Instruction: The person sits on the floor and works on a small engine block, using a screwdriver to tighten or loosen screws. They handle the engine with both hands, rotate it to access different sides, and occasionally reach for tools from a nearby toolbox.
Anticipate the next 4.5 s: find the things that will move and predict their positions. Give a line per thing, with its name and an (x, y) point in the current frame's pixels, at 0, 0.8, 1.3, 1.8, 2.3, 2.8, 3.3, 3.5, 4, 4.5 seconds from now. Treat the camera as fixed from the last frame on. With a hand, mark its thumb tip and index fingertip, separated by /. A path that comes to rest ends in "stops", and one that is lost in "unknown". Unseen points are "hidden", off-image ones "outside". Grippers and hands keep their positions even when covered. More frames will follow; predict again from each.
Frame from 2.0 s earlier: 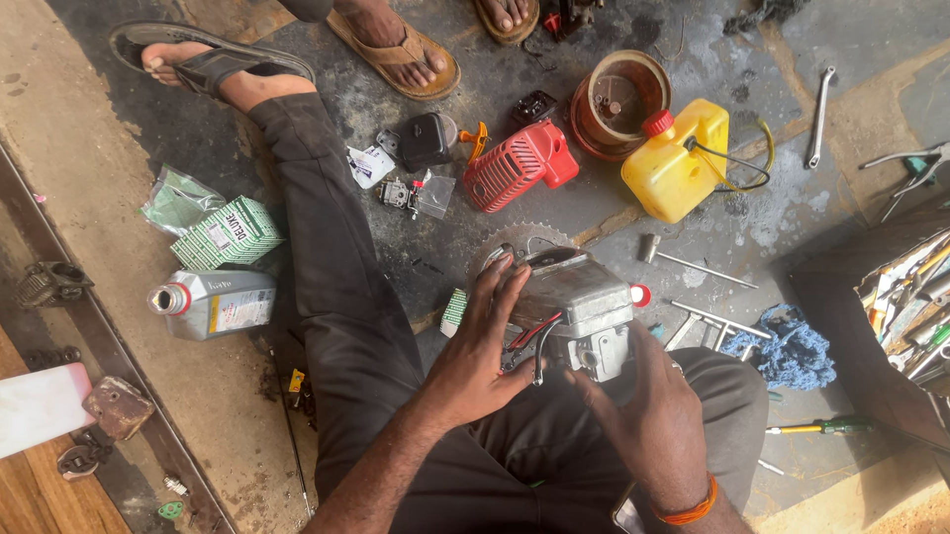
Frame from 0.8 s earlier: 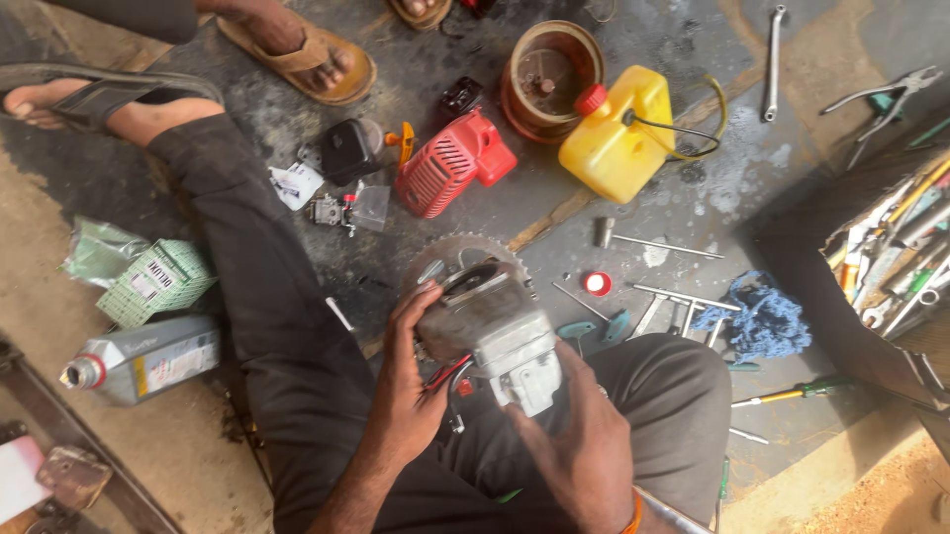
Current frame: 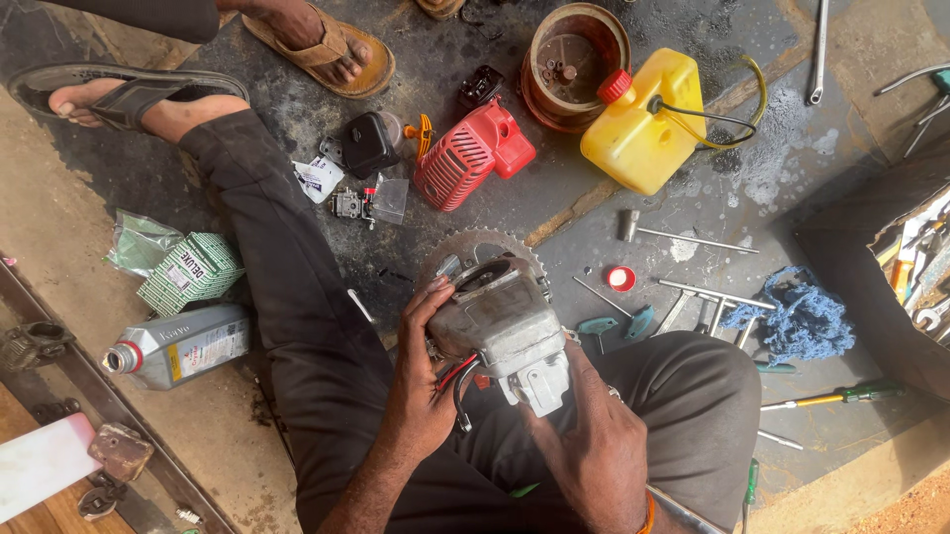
small silver engine block: (496, 326) (485, 334) (473, 380) outside stops
blue cleaning rag: (800, 319) (800, 319) (800, 319) (800, 319) (762, 352) outside (728, 477) (695, 411) (672, 447) (715, 499)
left hand: (486, 364)/(449, 291) (490, 373)/(444, 292) (478, 358)/(449, 292) (492, 386)/(463, 298) (324, 445)/(317, 398) outside/(482, 500) outside (709, 461)/(727, 446) (687, 488)/(711, 447) (687, 468)/(768, 522)
right hand: (523, 408)/(574, 340) (519, 416)/(569, 343) (523, 408)/(567, 351) (617, 467)/(674, 387) (738, 398)/(776, 353) outside outside outside outside outside

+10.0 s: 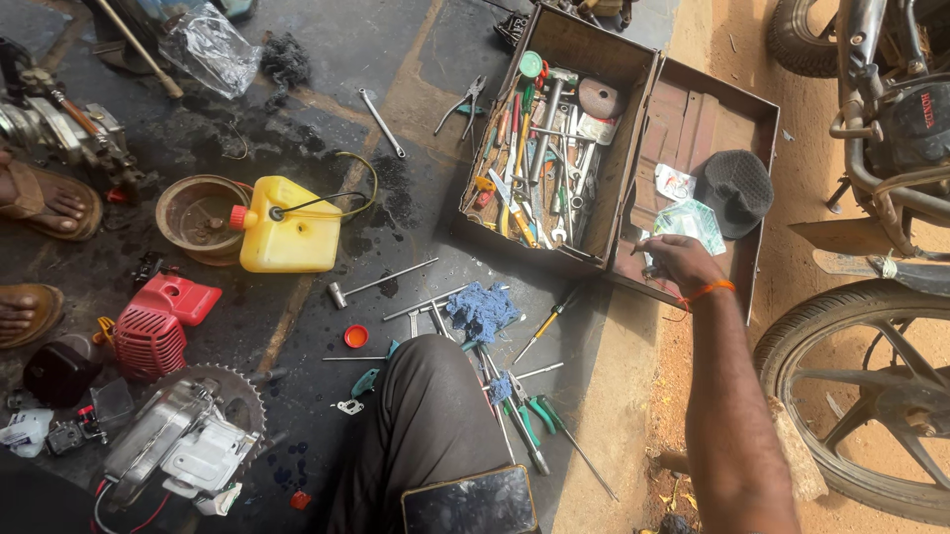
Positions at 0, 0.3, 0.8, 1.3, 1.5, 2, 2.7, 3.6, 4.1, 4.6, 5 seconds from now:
teal T-handle screwdriver: (383, 356) (383, 356) (383, 356) (383, 356) (383, 356) (379, 342) (377, 342) (379, 508) outside outside outside
left hand: (170, 496)/(161, 497) outside/(206, 524) (284, 520)/(316, 500) (324, 427)/(329, 425) (339, 429)/(340, 421) (339, 422)/(340, 416) (333, 412)/(327, 404) outside/(260, 523) outside outside outside
right hand: (643, 247)/(637, 250) (564, 318)/(540, 311) outside (406, 321)/(403, 309) (395, 333)/(385, 322) (391, 336)/(382, 321) (401, 352)/(402, 334) (412, 488)/(402, 462) outside outside outside

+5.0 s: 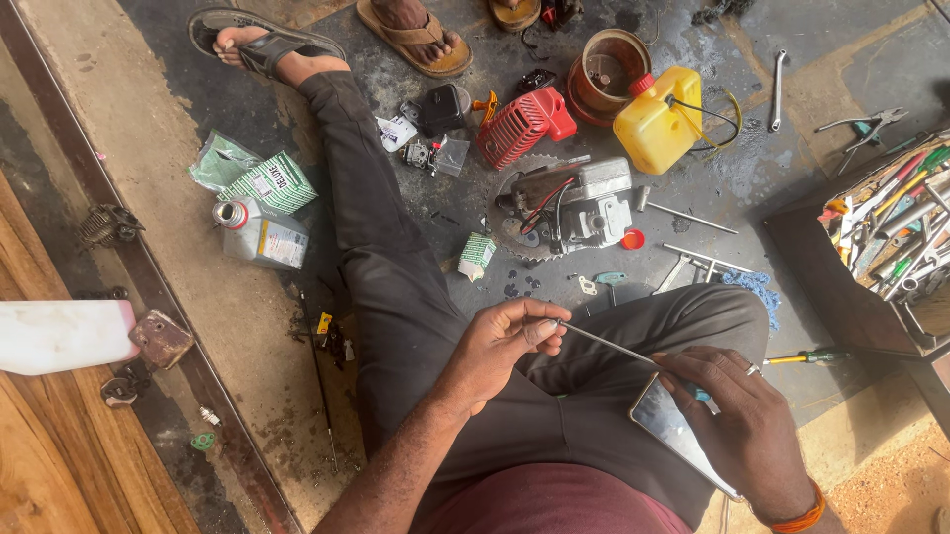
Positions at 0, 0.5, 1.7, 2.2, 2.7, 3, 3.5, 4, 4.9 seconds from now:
teal T-handle screwdriver: (675, 372) (684, 371) (693, 349) (632, 312) (625, 297) (625, 267) (625, 247) (654, 245) (643, 241)
small dark screw: (558, 320) (560, 322) (576, 309) (576, 254) (574, 249) hidden hidden hidden hidden
left hand: (552, 322)/(566, 317) (553, 321)/(566, 319) (570, 309)/(580, 307) (564, 256)/(574, 262) (569, 255)/(576, 266) (564, 266)/(570, 277) (617, 251)/(608, 220) (614, 245)/(612, 231) (607, 246)/(609, 232)
right hand: (662, 384)/(663, 358) (666, 383)/(667, 359) (671, 365)/(677, 344) (632, 336)/(632, 312) (634, 322)/(636, 306) (659, 297)/(639, 270) (615, 208)/(646, 165) (677, 246)/(637, 195) (640, 232)/(637, 195)

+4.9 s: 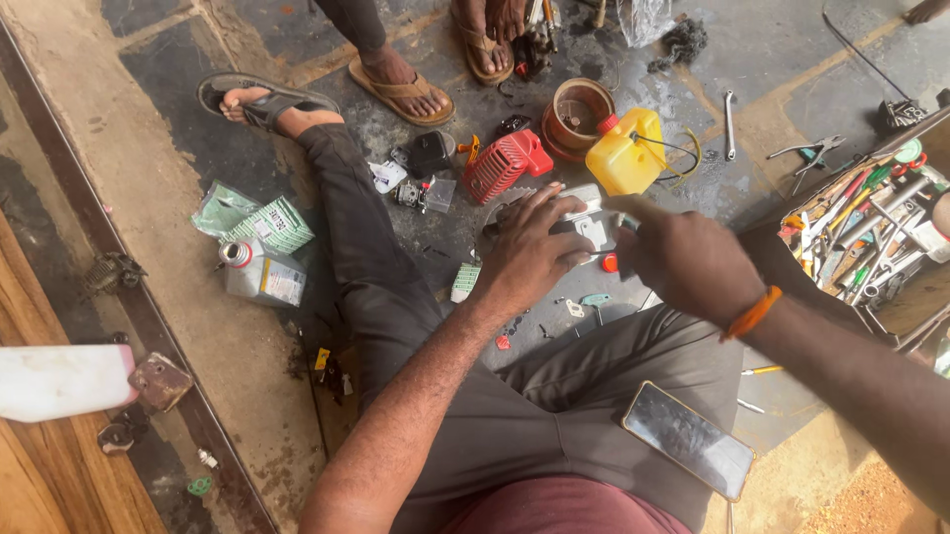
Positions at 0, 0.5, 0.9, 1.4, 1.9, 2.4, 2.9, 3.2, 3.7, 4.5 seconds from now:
teal T-handle screwdriver: (615, 251) (610, 255) (613, 257) (625, 254) (619, 258) (616, 260) (624, 254) (619, 257) (634, 258) (635, 264)
left hand: (586, 262)/(587, 249) (592, 263)/(587, 246) (588, 265)/(585, 249) (586, 266)/(584, 251) (585, 264)/(583, 251) (587, 263)/(579, 248) (581, 262)/(581, 247) (578, 261)/(576, 219) (434, 322)/(375, 293) (429, 323)/(364, 294)
right hand: (613, 246)/(609, 214) (611, 247)/(612, 214) (611, 251)/(612, 215) (619, 264)/(610, 208) (620, 268)/(615, 200) (610, 243)/(607, 210) (619, 267)/(616, 201) (612, 249)/(610, 200) (630, 273)/(621, 202) (633, 273)/(622, 220)

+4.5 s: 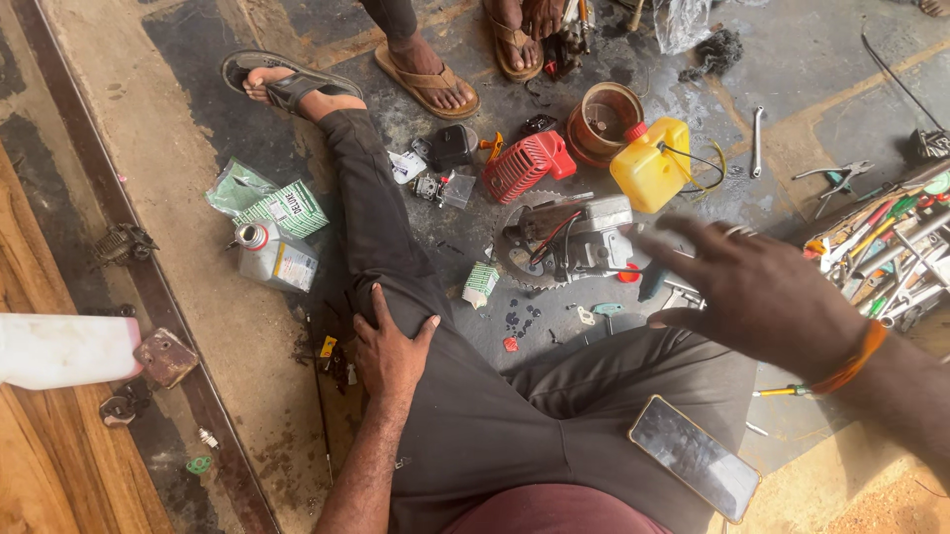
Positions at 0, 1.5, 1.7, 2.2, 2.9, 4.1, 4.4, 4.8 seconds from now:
teal T-handle screwdriver: (649, 274) (649, 269) (649, 262) (651, 264) (645, 254) (726, 348) (633, 397) (623, 407)
left hand: (435, 321)/(371, 288) (431, 315)/(370, 287) (432, 316)/(371, 288) (432, 316)/(372, 289) (522, 329)/(510, 303) (534, 343)/(542, 338) (525, 349)/(534, 346) (527, 355)/(537, 352)
right hand: (646, 283)/(637, 228) (651, 288)/(646, 208) (641, 274)/(627, 233) (640, 273)/(648, 219) (645, 274)/(647, 251) (706, 357)/(702, 325) (630, 411)/(609, 376) (616, 423)/(597, 385)

